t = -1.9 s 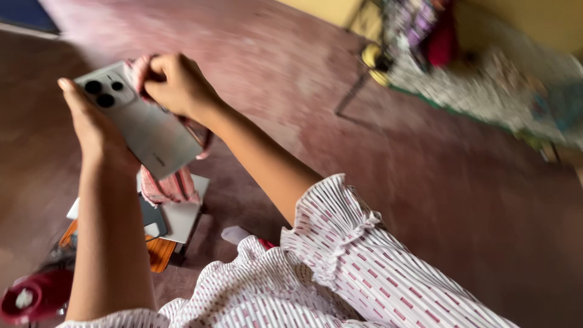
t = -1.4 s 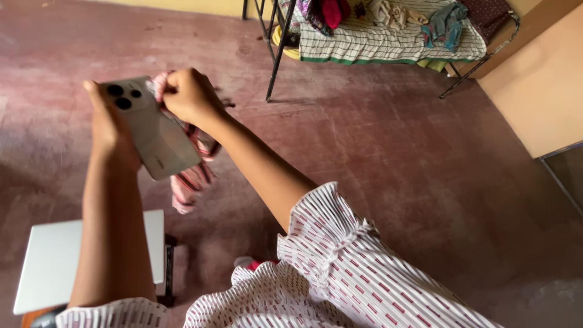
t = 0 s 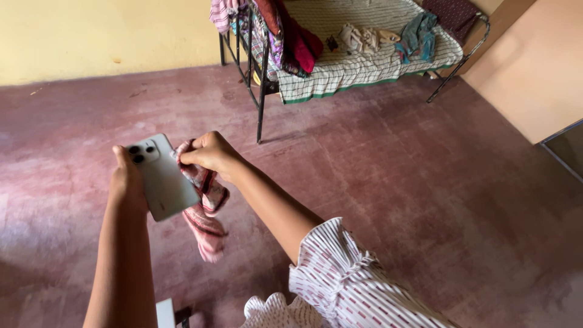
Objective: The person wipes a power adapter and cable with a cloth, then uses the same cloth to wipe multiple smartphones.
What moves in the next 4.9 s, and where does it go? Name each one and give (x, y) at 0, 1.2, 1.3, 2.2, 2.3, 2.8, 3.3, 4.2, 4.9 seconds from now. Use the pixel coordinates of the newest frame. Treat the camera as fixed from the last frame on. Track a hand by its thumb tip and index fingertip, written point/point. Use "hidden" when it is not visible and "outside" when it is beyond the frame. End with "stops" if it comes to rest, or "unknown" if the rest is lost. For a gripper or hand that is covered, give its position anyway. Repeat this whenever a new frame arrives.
pale silver smartphone: (163, 177) (129, 207) (120, 203) (276, 179) (296, 170) (354, 151) (421, 123) (482, 79) (505, 43)
pink striped cloth: (206, 196) (170, 256) (163, 258) (288, 191) (311, 182) (367, 185) (413, 148) (486, 85) (505, 53)
left hand: (114, 145)/(145, 155) (67, 197)/(101, 192) (57, 205)/(95, 187) (249, 157)/(274, 146) (276, 150)/(299, 140) (342, 130)/(355, 122) (409, 98)/(423, 98) (485, 60)/(492, 67) (507, 25)/(511, 34)
right hand: (183, 159)/(182, 159) (160, 209)/(157, 213) (163, 210)/(158, 214) (274, 195)/(270, 188) (289, 183)/(286, 173) (365, 187)/(357, 179) (406, 130)/(406, 120) (479, 79)/(480, 74) (501, 52)/(501, 48)

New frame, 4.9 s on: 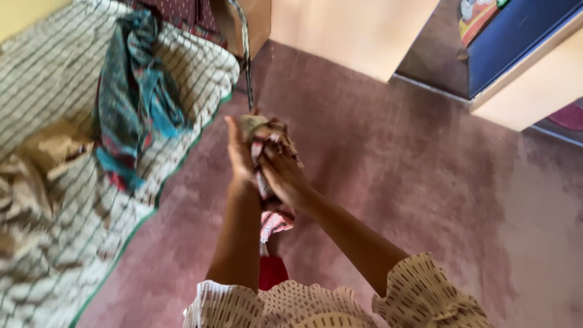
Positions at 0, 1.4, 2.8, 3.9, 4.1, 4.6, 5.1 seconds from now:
pale silver smartphone: (260, 146) outside outside outside outside outside outside
pink striped cloth: (275, 164) outside outside outside outside outside outside
left hand: (229, 116)/(259, 107) outside outside outside outside outside outside
right hand: (266, 169)/(260, 155) outside outside outside outside outside outside

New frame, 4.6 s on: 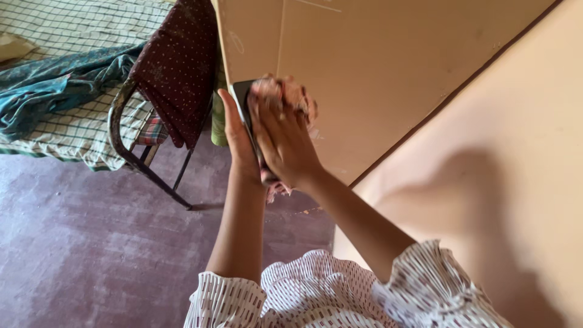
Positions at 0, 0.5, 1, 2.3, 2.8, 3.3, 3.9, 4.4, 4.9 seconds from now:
pale silver smartphone: (259, 130) (196, 165) (112, 191) (198, 124) (170, 158) (14, 213) outside outside outside
pink striped cloth: (288, 109) (222, 154) (140, 157) (237, 127) (210, 151) (71, 196) outside outside outside
red keypad phone: hidden hidden hidden hidden hidden (104, 8) outside outside outside
left hand: (219, 91)/(261, 77) (142, 135)/(178, 118) (39, 181)/(91, 139) (166, 92)/(185, 66) (116, 134)/(151, 113) outside outside outside outside
right hand: (261, 131)/(255, 102) (195, 189)/(185, 178) (98, 212)/(82, 183) (222, 126)/(216, 118) (194, 128)/(188, 122) (25, 158)/(22, 156) outside outside outside

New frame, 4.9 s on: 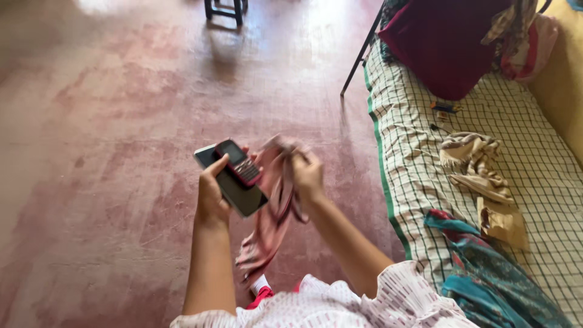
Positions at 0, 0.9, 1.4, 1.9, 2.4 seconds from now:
pale silver smartphone: (231, 181) (248, 22) outside outside outside
pink striped cloth: (273, 196) (272, 22) outside outside outside
red keypad phone: (239, 163) (253, 7) outside outside outside
left hand: (227, 155)/(239, 146) (245, 1)/(253, 2) outside outside outside
right hand: (290, 154)/(284, 153) (278, 4)/(274, 0) outside outside outside

